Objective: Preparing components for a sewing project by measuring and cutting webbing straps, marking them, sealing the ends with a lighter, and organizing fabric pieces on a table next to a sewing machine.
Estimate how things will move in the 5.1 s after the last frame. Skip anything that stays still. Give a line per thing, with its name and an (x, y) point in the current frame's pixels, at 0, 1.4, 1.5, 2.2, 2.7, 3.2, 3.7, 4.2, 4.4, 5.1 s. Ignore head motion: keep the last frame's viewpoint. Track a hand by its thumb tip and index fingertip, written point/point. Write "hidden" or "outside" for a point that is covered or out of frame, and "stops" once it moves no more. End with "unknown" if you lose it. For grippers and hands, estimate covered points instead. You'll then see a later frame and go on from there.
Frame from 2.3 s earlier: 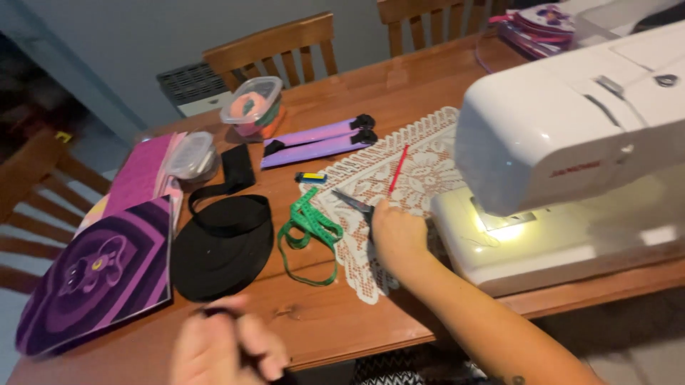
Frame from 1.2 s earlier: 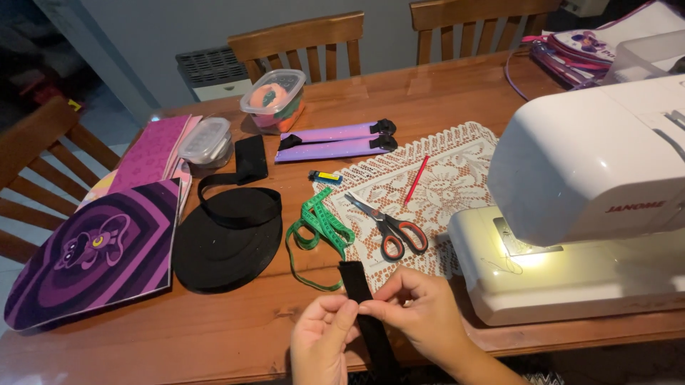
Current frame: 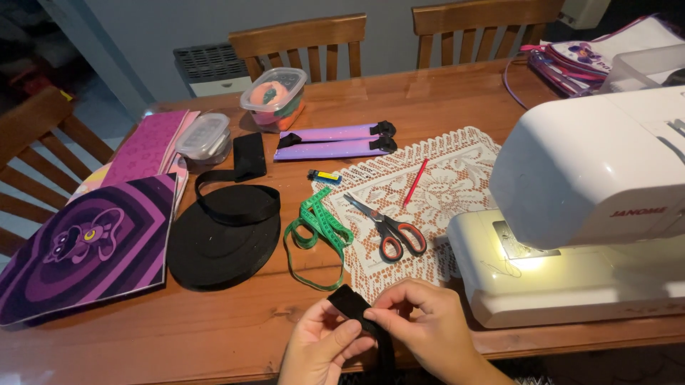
blue lighter: (324, 176) (317, 175) (313, 177) (380, 235) (424, 356) (419, 370) (416, 368) (419, 372) stops
pair of cut black webbing straps: (361, 313) (276, 238) (277, 234) (296, 281) (363, 382) outside outside (363, 384) stops
left hand: (358, 321)/(350, 303) (278, 212)/(275, 200) (279, 222)/(271, 213) (302, 284)/(292, 274) outside/(337, 382) outside outside outside stops
right hand: (367, 313)/(379, 313) (318, 175)/(314, 170) (314, 181)/(313, 177) (384, 203)/(363, 228) (422, 337)/(418, 369) (421, 346)/(419, 383) (420, 349)/(417, 383) (422, 353)/(417, 384) stops

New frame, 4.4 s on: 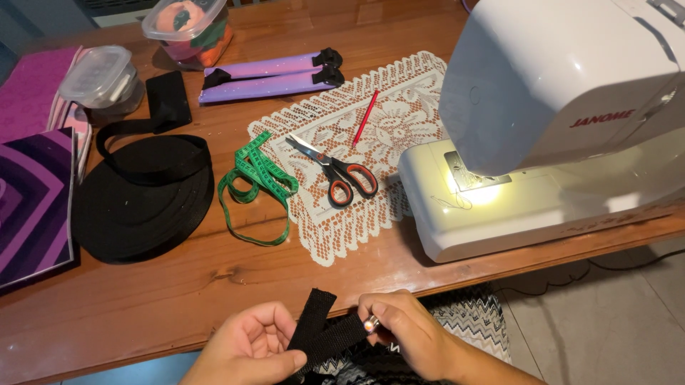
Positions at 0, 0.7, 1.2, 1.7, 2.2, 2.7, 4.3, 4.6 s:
blue lighter: (374, 323) (374, 322) (374, 328) (376, 311) (362, 317) (371, 319) (361, 313) outside
pair of cut black webbing straps: (317, 337) (321, 337) (319, 334) (342, 349) (347, 355) (344, 352) (325, 288) (289, 384)
left hand: (304, 358)/(290, 343) (308, 357)/(293, 345) (307, 353)/(292, 340) (318, 381)/(306, 360) outside/(320, 368) outside/(317, 364) (323, 311)/(301, 311) (263, 355)/(324, 331)
right hand: (375, 307)/(374, 338) (374, 303)/(374, 337) (373, 308)/(376, 344) (375, 293)/(376, 328) (366, 299)/(360, 327) (374, 300)/(369, 329) (317, 326)/(353, 325) outside

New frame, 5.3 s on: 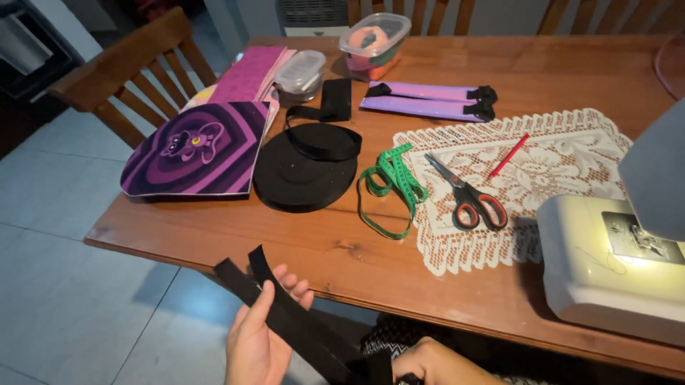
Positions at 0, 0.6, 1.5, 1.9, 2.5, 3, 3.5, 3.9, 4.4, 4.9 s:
blue lighter: (408, 380) (428, 309) (451, 317) (451, 327) (450, 320) (466, 300) (463, 300) (464, 303) (464, 303) (459, 299)
pair of cut black webbing straps: (289, 324) (354, 311) (381, 322) (378, 320) (381, 324) (405, 330) (403, 327) (404, 327) (406, 331) (409, 332)
left hand: (266, 283)/(284, 271) (353, 295)/(350, 336) (386, 308)/(379, 342) (382, 308)/(380, 341) (387, 315)/(378, 349) (427, 353)/(423, 363) (418, 354)/(399, 355) (419, 354)/(398, 353) (420, 356)/(405, 359) (422, 358)/(405, 359)
right hand: outside (435, 297)/(418, 324) (458, 302)/(442, 333) (454, 306)/(441, 343) (457, 307)/(443, 338) (476, 283)/(456, 312) (476, 287)/(449, 307) (478, 290)/(451, 310) (478, 288)/(451, 309) (470, 284)/(447, 307)

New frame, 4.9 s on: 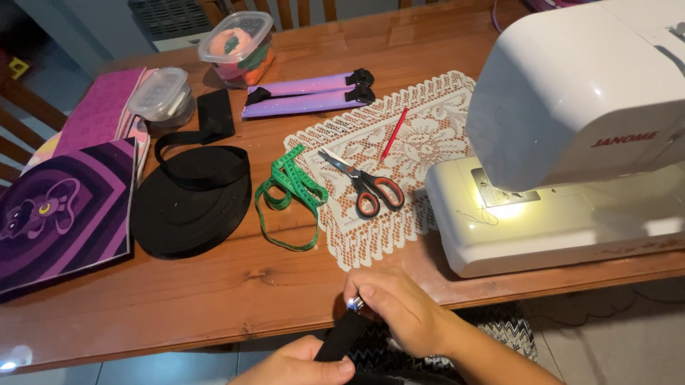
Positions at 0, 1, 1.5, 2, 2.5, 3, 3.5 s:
blue lighter: (358, 304) (298, 161) (283, 139) (292, 137) stops
pair of cut black webbing straps: (340, 339) outside outside (77, 190) (151, 192) (189, 210) (189, 210)
purple cartoon cat fabric panel: (53, 214) (53, 214) (53, 214) (53, 214) (53, 214) (45, 220) (18, 214)
roll of black webbing: (192, 204) (192, 204) (192, 204) (194, 204) (195, 193) (179, 194) (179, 194)
left hand: (351, 366)/(336, 372) outside outside/(20, 321) (67, 141)/(85, 139) (117, 122)/(133, 121) (99, 202)/(61, 190) outside
right hand: (363, 286)/(355, 311) (321, 177)/(312, 168) (296, 138)/(292, 133) (220, 244)/(204, 211) (225, 220)/(214, 198) (199, 143)/(196, 137) (262, 135)/(247, 135)

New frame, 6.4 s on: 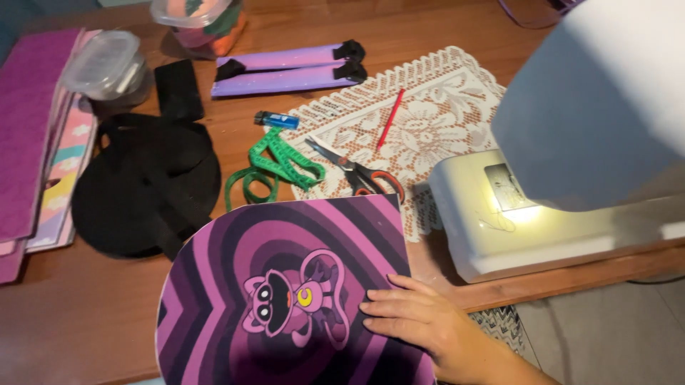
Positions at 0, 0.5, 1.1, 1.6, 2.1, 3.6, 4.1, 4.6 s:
purple cartoon cat fabric panel: (294, 299) (298, 297) (310, 326) (356, 331) (400, 368) outside outside (285, 373)
right hand: (406, 354)/(367, 328) (415, 349)/(369, 336) outside/(386, 369) outside/(413, 365) outside/(429, 351) outside/(397, 369) (361, 277)/(367, 288) (306, 368)/(319, 348)

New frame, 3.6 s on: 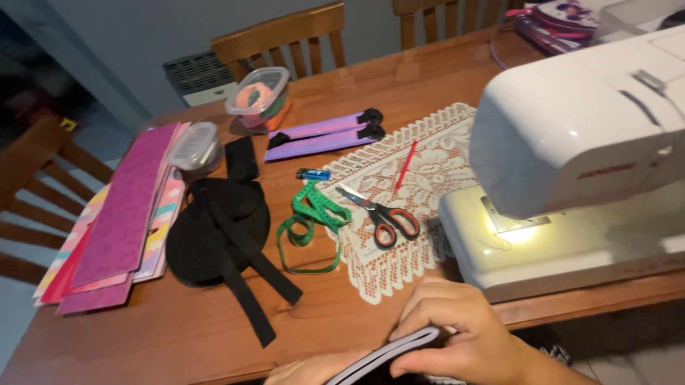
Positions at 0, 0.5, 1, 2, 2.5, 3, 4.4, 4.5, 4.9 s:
black and red scissors: (379, 214) (379, 214) (379, 214) (379, 213) (365, 232) (395, 376) (381, 260) stops
purple cartoon cat fabric panel: (383, 358) (345, 358) (319, 358) (349, 370) (350, 383) outside (362, 351) (366, 345) (365, 343)
right hand: (391, 372)/(396, 345) (373, 285)/(383, 299) (332, 356)/(342, 340) (390, 237)/(410, 239) (385, 263)/(394, 259) outside/(435, 358) outside/(332, 318) (351, 372)/(349, 356) (372, 352)/(376, 330)

